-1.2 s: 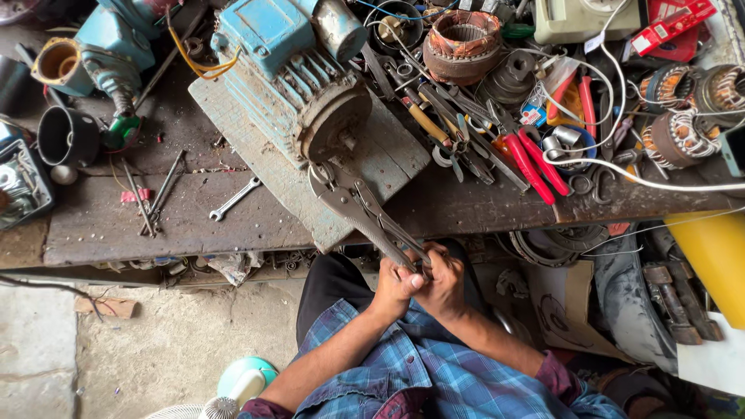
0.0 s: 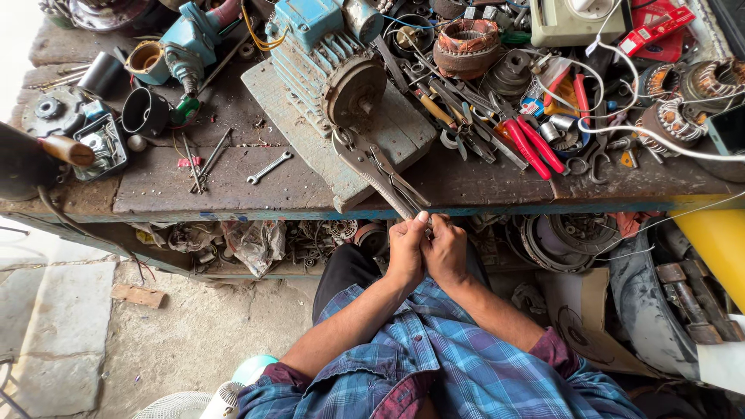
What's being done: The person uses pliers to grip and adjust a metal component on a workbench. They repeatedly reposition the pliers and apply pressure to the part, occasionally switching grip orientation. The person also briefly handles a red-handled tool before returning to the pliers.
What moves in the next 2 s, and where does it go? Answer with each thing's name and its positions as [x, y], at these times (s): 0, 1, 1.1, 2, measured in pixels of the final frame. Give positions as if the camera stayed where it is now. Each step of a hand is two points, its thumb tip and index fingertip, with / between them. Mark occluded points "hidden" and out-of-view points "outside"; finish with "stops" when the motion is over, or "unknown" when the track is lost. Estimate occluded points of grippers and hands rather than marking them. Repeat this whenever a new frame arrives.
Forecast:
metal locking pliers: [382, 179] [388, 177] [390, 179] [396, 204]
left hand: [422, 217]/[429, 233] [436, 216]/[446, 226] [437, 214]/[448, 222] [413, 205]/[414, 209]
right hand: [415, 223]/[428, 230] [419, 223]/[430, 228] [419, 224]/[429, 227] [429, 247]/[438, 223]

